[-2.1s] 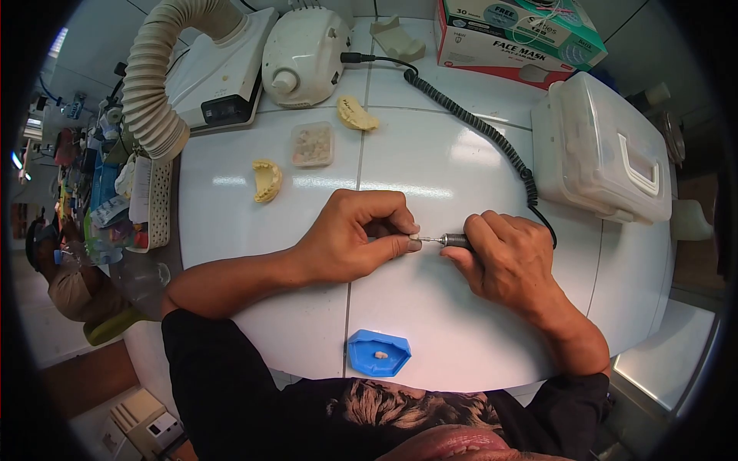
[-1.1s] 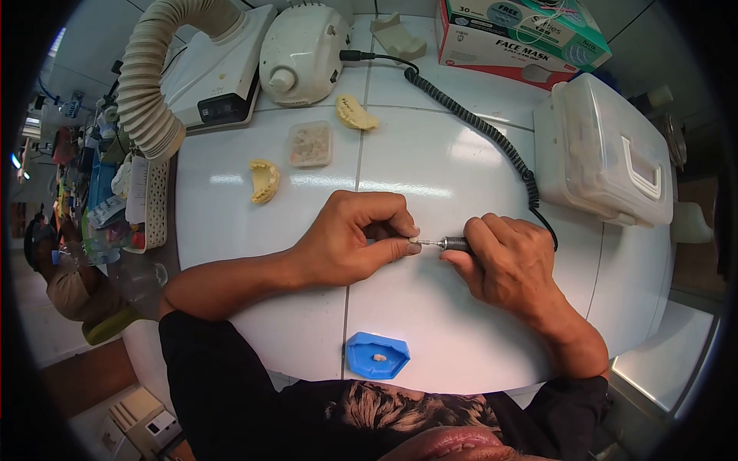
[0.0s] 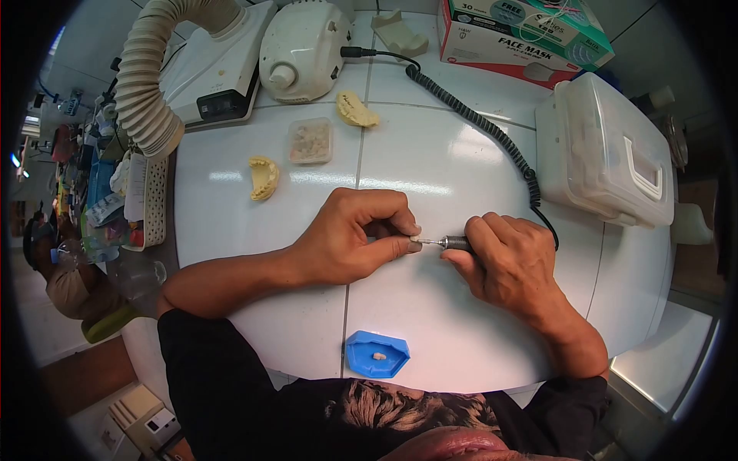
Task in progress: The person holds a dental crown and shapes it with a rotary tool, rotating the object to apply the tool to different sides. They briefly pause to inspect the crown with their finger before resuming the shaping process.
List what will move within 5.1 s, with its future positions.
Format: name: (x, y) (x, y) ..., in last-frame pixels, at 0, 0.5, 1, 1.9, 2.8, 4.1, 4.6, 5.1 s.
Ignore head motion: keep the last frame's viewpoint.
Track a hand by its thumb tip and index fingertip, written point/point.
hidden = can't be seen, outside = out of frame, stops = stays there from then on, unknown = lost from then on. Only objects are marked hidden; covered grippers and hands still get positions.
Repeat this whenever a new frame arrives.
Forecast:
left hand: (407, 252)/(406, 239) (408, 251)/(408, 239) (408, 247)/(412, 235) (410, 258)/(413, 237) (406, 256)/(410, 238) (405, 261)/(412, 244) (409, 263)/(410, 241) (404, 250)/(421, 234)

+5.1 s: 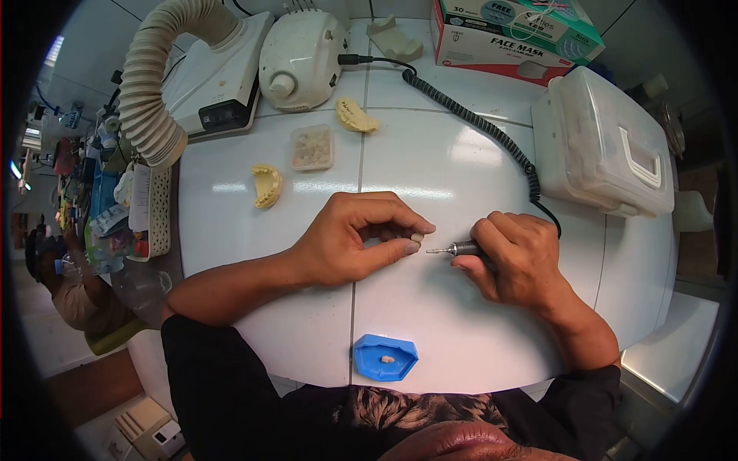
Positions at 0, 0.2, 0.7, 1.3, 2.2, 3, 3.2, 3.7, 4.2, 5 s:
left hand: (408, 251)/(423, 234) (407, 252)/(419, 236) (405, 255)/(414, 237) (404, 253)/(411, 228) (405, 253)/(410, 220) stops

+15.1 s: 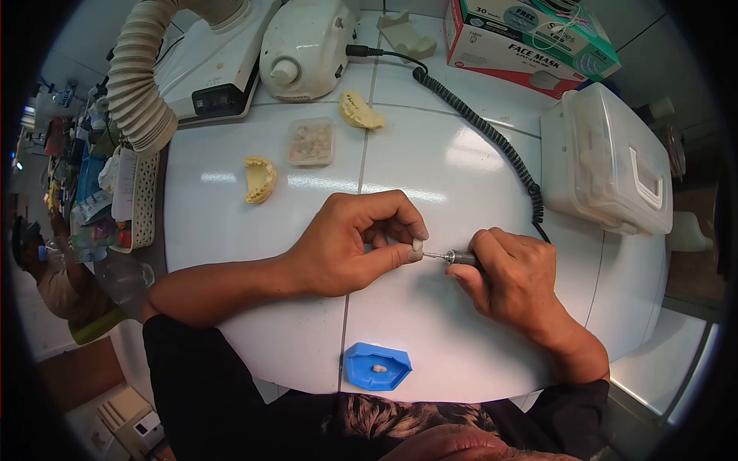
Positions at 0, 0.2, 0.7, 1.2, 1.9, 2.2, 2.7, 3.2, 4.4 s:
small ivory dental crown: (417, 245) (418, 241) (419, 241) (421, 228) (422, 231) (425, 237) (421, 239) stops
left hand: (411, 257)/(417, 239) (410, 253)/(418, 237) (408, 251)/(417, 233) (417, 249)/(423, 221) (411, 241)/(427, 227) (413, 251)/(430, 231) (408, 253)/(424, 237) (410, 255)/(424, 241) (415, 253)/(422, 239)

